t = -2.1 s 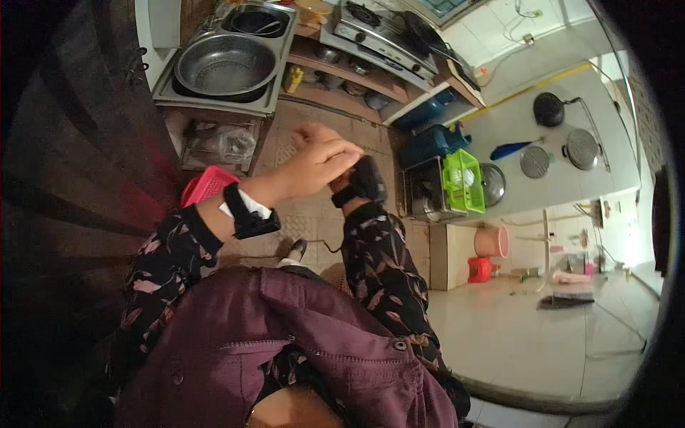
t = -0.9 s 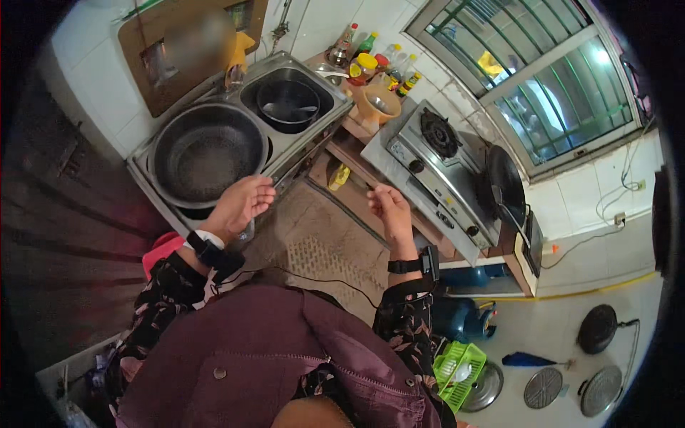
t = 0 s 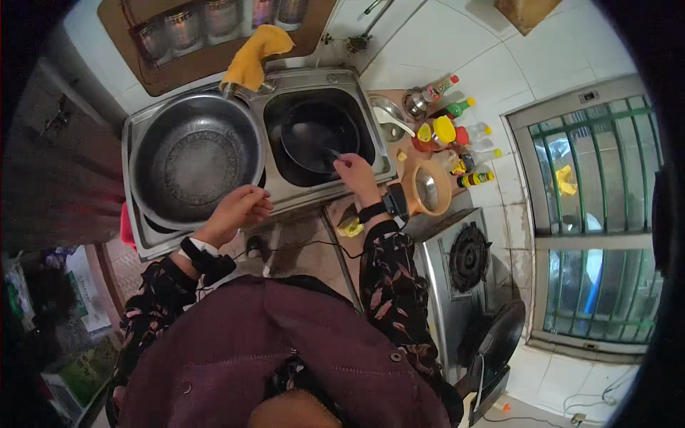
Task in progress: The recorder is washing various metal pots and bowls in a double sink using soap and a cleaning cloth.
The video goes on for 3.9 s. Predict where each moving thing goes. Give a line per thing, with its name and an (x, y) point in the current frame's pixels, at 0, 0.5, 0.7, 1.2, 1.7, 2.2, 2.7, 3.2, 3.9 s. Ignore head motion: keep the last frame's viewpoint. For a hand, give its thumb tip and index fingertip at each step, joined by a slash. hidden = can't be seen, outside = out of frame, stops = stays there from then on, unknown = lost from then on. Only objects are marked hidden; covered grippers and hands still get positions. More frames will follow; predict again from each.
metal serving spoon: (319, 144) (311, 151) (305, 145) (298, 144) (301, 148) (303, 153) (300, 148) (300, 151) (302, 155)
yellow-orange cleaning cloth: (255, 58) (255, 58) (255, 58) (255, 58) (324, 132) (304, 145) (297, 145) (305, 151) (298, 139)
left hand: (261, 190)/(267, 196) (310, 164)/(315, 171) (312, 153)/(323, 160) (307, 168)/(315, 175) (301, 166)/(305, 174) (303, 168)/(308, 174) (306, 164)/(306, 165) (295, 166)/(299, 177) (306, 161)/(305, 165)
right hand: (335, 164)/(341, 158) (317, 169)/(316, 164) (310, 157)/(307, 165) (279, 45)/(276, 49) (350, 120)/(354, 110) (313, 146)/(312, 137) (296, 152)/(292, 155) (309, 142)/(311, 137) (297, 141)/(296, 139)

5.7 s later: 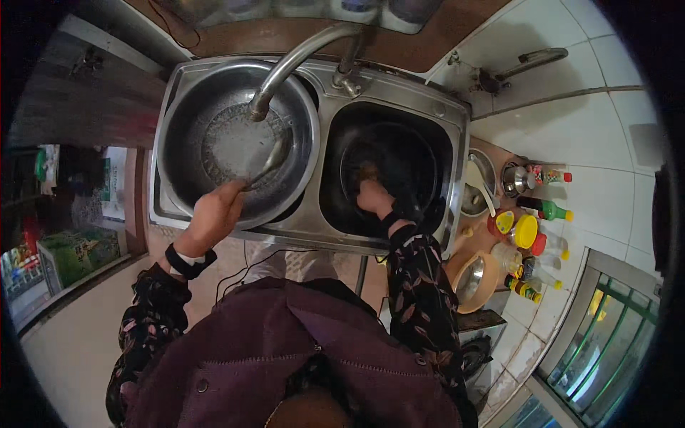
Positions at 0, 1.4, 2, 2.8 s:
yellow-orange cleaning cloth: (366, 174) (396, 174) (378, 144) (359, 177)
left hand: (242, 196)/(244, 182) (351, 170)/(346, 152) (345, 170)/(349, 143) (355, 169)/(358, 149)
right hand: (357, 197)/(360, 193) (390, 168)/(391, 156) (378, 149)/(375, 142) (356, 177)/(361, 162)

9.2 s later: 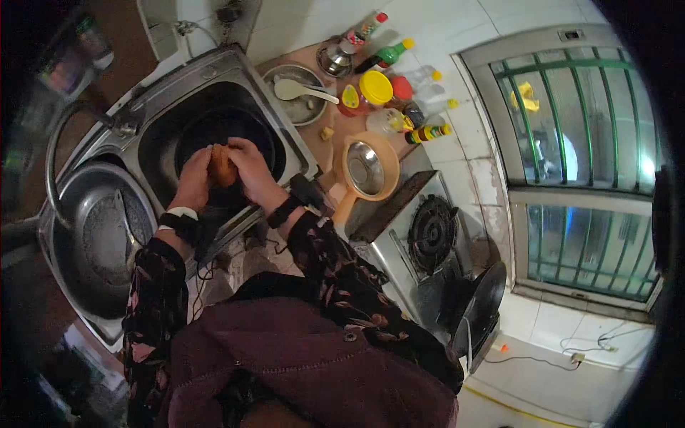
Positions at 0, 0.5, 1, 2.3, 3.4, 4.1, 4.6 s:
yellow-orange cleaning cloth: (222, 167) (221, 163) (220, 172) (219, 170) (187, 147) (53, 154) (76, 136)
left hand: (207, 149)/(217, 148) (220, 166)/(217, 152) (224, 181)/(218, 169) (180, 150)/(180, 145) (129, 166)/(133, 157) (39, 188)/(46, 177) (55, 238)/(56, 225)
right hand: (228, 149)/(224, 147) (226, 136)/(218, 140) (216, 147)/(220, 152) (230, 156)/(226, 147) (206, 86)/(205, 76) (42, 127)/(45, 99) (219, 146)/(219, 141)

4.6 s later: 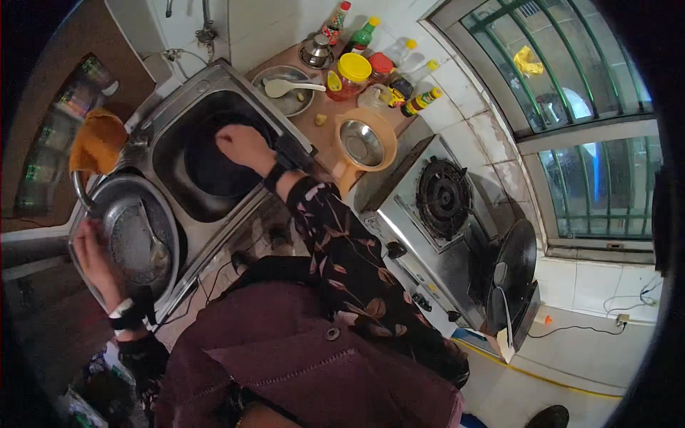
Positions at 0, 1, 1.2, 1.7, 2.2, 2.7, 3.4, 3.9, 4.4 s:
left hand: (82, 229)/(83, 220) (193, 202)/(199, 201) (197, 202)/(202, 200) (200, 206)/(204, 205) (204, 202)/(208, 202) (203, 201)/(207, 200) (195, 207)/(199, 206) (196, 209)/(200, 207) (202, 210)/(205, 209)
right hand: (220, 140)/(220, 137) (355, 145)/(358, 136) (354, 145)/(358, 139) (352, 142)/(357, 134) (350, 150)/(343, 149) (345, 160)/(352, 159) (351, 163)/(353, 156) (357, 141)/(362, 126) (360, 140)/(361, 122)

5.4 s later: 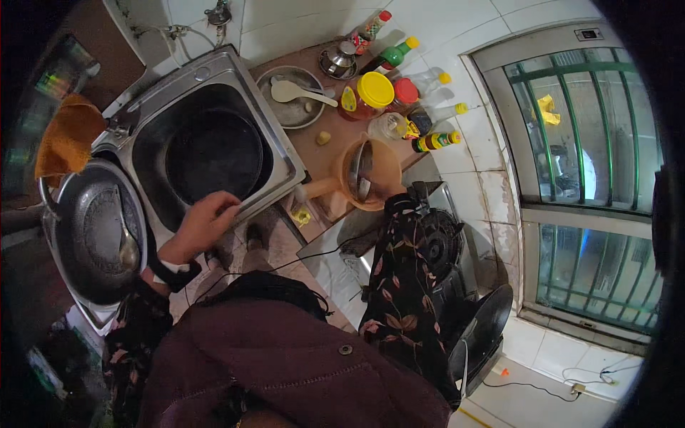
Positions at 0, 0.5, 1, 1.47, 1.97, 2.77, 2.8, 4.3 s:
small steel bowl: (362, 170) (364, 154) (338, 127) (112, 210) (79, 274) (90, 271) (90, 271) (88, 258)
left hand: (233, 209)/(233, 202) (257, 212)/(258, 205) (234, 205)/(239, 193) (131, 243)/(128, 211) (105, 290)/(97, 270) (107, 290)/(103, 277) (107, 290)/(103, 277) (104, 275)/(95, 266)
right hand: (365, 170)/(368, 141) (386, 169)/(384, 168) (380, 147)/(376, 143) (190, 178)/(194, 162) (121, 234)/(122, 223) (135, 139)/(130, 113) (134, 138)/(129, 112) (136, 161)/(129, 140)

